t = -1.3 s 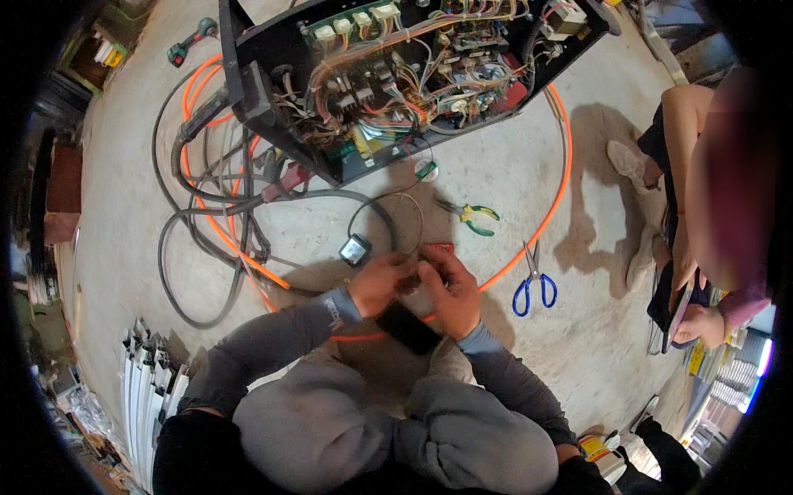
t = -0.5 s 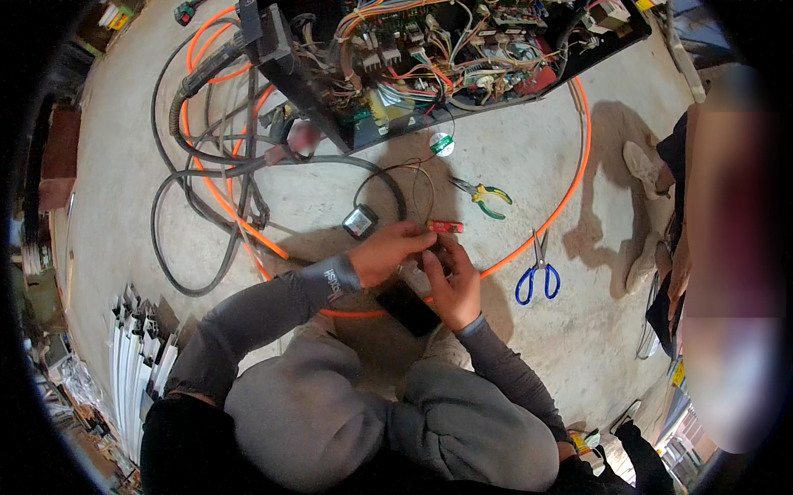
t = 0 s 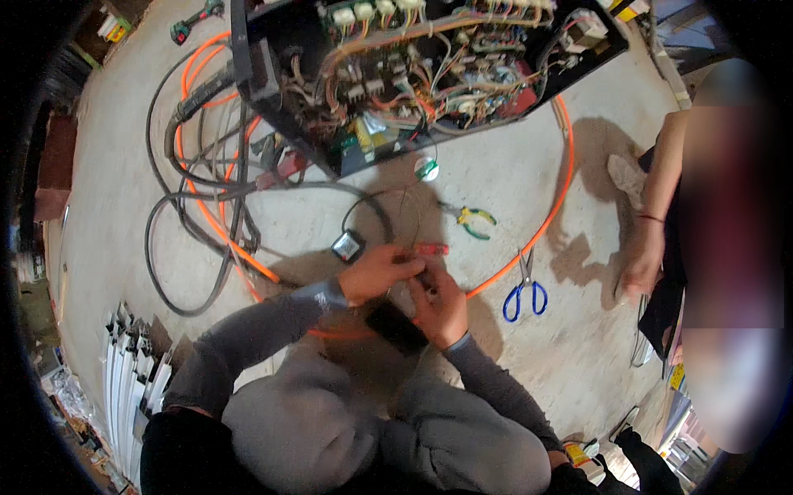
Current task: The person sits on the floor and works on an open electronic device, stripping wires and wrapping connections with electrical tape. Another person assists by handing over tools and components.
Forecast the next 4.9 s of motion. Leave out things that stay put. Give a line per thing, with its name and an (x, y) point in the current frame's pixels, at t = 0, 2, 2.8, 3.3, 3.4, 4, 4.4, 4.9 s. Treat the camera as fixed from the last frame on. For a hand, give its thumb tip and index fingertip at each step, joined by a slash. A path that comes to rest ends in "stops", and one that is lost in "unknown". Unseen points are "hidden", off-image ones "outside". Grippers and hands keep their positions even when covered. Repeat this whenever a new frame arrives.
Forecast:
black electrical tape roll: (428, 282) hidden (410, 266) (415, 269) (414, 268) (421, 254) (424, 250) (424, 240)
left hand: (419, 264)/(417, 268) (392, 252)/(401, 246) (415, 248)/(414, 238) (420, 252)/(408, 235) (418, 252)/(405, 235) (413, 246)/(398, 231) (413, 246)/(401, 239) (422, 246)/(425, 247)
right hand: (412, 282)/(421, 261) (406, 249)/(415, 236) (408, 279)/(425, 254) (424, 265)/(425, 256) (422, 265)/(423, 257) (417, 271)/(425, 256) (425, 268)/(430, 259) (422, 267)/(430, 256)

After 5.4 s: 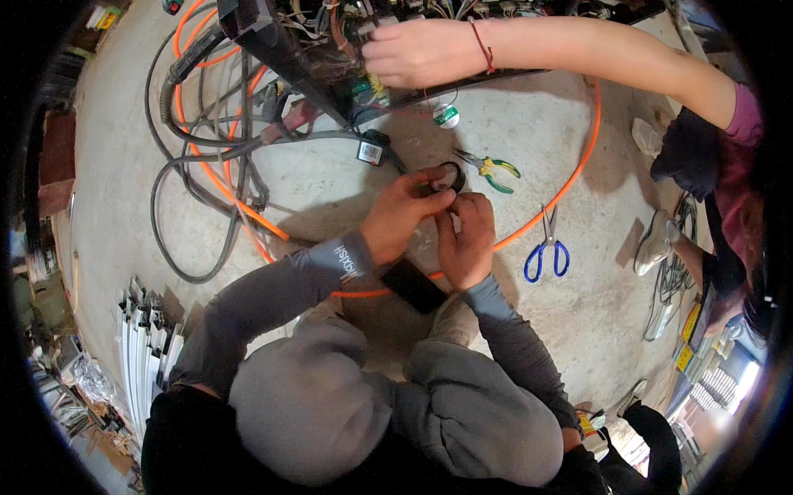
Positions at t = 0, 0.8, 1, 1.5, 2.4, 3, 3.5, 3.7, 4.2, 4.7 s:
black electrical tape roll: (449, 178) (442, 181) (446, 192) (460, 195) (461, 193) (451, 221) (442, 218) (443, 233) (441, 225) (448, 217)
left hand: (446, 193)/(447, 176) (439, 202)/(440, 188) (435, 204)/(439, 197) (433, 215)/(429, 203) (447, 217)/(452, 200) (441, 198)/(445, 188) (439, 200)/(442, 189) (449, 209)/(448, 193) (447, 211)/(444, 187) (445, 221)/(450, 189)
right hand: (444, 213)/(448, 205) (446, 212)/(447, 208) (451, 214)/(453, 211) (447, 221)/(458, 208) (474, 203)/(462, 202) (464, 217)/(455, 222) (444, 230)/(452, 224) (455, 224)/(463, 211) (460, 217)/(463, 197) (460, 221)/(461, 202)

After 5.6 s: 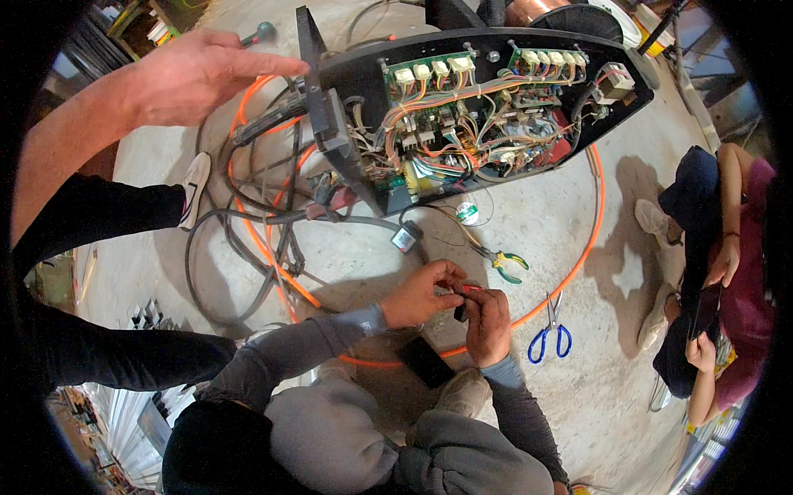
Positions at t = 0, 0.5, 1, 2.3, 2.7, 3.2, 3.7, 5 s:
black electrical tape roll: (461, 309) (458, 308) (458, 302) (469, 288) (473, 302) (474, 298) (471, 290) (474, 276)
left hand: (460, 303)/(462, 275) (456, 299)/(454, 268) (457, 298)/(462, 287) (462, 294)/(471, 281) (463, 294)/(467, 286) (467, 288)/(464, 279) (464, 294)/(463, 280) (466, 276)/(468, 265)
right hand: (470, 302)/(470, 292) (470, 301)/(469, 291) (474, 297)/(475, 295) (473, 296)/(475, 291) (481, 291)/(475, 291) (479, 294)/(475, 286) (470, 297)/(476, 285) (437, 339)/(464, 317)

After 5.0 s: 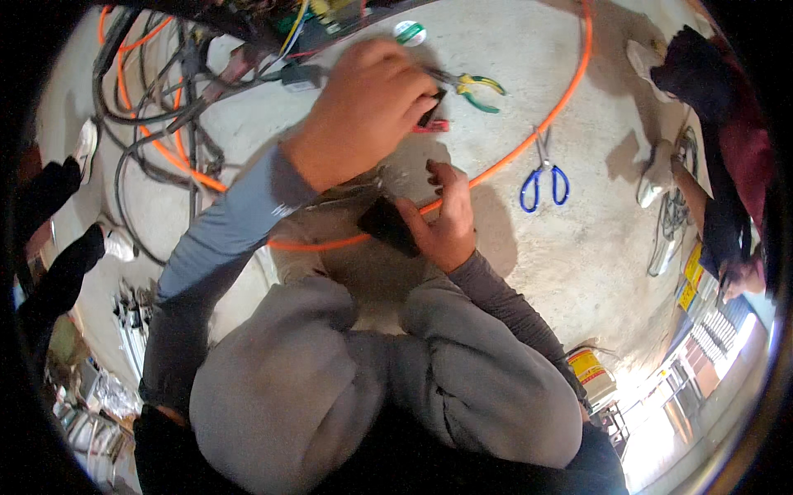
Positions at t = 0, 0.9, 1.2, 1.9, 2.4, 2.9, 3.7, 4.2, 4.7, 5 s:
black electrical tape roll: (432, 106) hidden hidden (491, 160) (486, 177) (493, 175) (462, 196) (459, 197) (455, 203) (455, 203)
small black module with colored wires: (299, 77) (299, 77) (299, 77) (299, 77) (299, 77) (299, 77) hidden hidden (319, 112) (317, 112)
left hand: (420, 107)/(420, 92) (412, 125)/(407, 112) (406, 153)/(399, 139) (440, 173)/(428, 155) (432, 157)/(435, 140) (431, 134)/(431, 120) (359, 3)/outside outside/(358, 2) outside outside
right hand: (403, 201)/(431, 165) (424, 146)/(427, 121) (427, 158)/(433, 141) (481, 150)/(486, 125) (456, 165)/(463, 154) (461, 162)/(470, 158) (437, 193)/(444, 188) (432, 196)/(439, 191) (429, 203)/(436, 197) (429, 203)/(435, 196)

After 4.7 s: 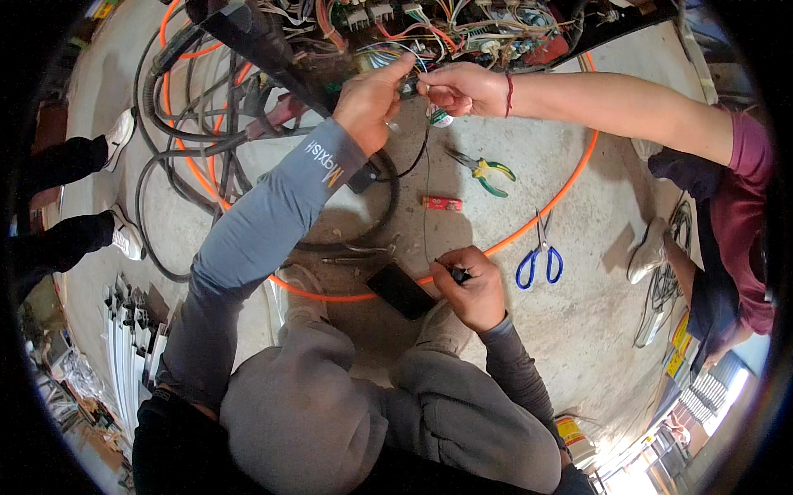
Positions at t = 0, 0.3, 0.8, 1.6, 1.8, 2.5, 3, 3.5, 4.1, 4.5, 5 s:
black electrical tape roll: (458, 273) (458, 274) (456, 274) (457, 275) (456, 275) (468, 160) (466, 97) (413, 167) (468, 118) (470, 38) (444, 20)
small black module with colored wires: (362, 177) (361, 176) (359, 175) (364, 176) (361, 176) hidden hidden hidden hidden (387, 167) (384, 145)
left hand: (409, 56)/(401, 74) (417, 58)/(404, 77) (416, 53)/(413, 72) (416, 58)/(410, 73) (412, 58)/(400, 74) (375, 65)/(396, 72) (362, 54)/(386, 64) (376, 38)/(400, 53) (361, 74)/(375, 70) (364, 55)/(375, 30) (354, 49)/(359, 35)
right hand: (436, 271)/(443, 266) (436, 271)/(442, 266) (435, 272)/(442, 266) (435, 272)/(443, 266) (433, 272)/(441, 266) (436, 161)/(422, 104) (425, 113)/(420, 76) (385, 164)/(400, 153) (435, 105)/(448, 96) (433, 40)/(448, 37) (416, 19)/(430, 16)

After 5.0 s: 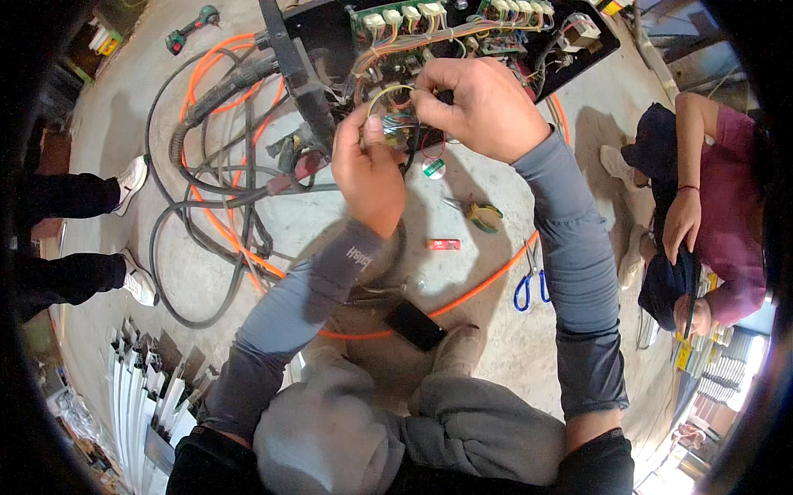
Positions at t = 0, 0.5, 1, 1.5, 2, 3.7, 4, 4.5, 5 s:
black electrical tape roll: (444, 97) (483, 179) (479, 260) (479, 265) (488, 258) (480, 270) (474, 266) (482, 263) (483, 265)
small black module with colored wires: (420, 190) (409, 179) (445, 253) (447, 245) (452, 245) (458, 238) stops
left hand: (375, 119)/(377, 106) (405, 210)/(390, 181) (427, 202)/(438, 191) (416, 208)/(424, 194) (412, 215)/(427, 212) (456, 287)/(451, 267) (448, 279)/(442, 267) (452, 276)/(448, 272) (451, 263)/(452, 252)
right hand: (424, 98)/(433, 93) (457, 183)/(458, 176) (459, 255)/(465, 248) (461, 271)/(463, 249) (476, 243)/(472, 240) (476, 310)/(475, 285) (468, 304)/(467, 273) (474, 285)/(481, 258) (479, 273)/(478, 263)

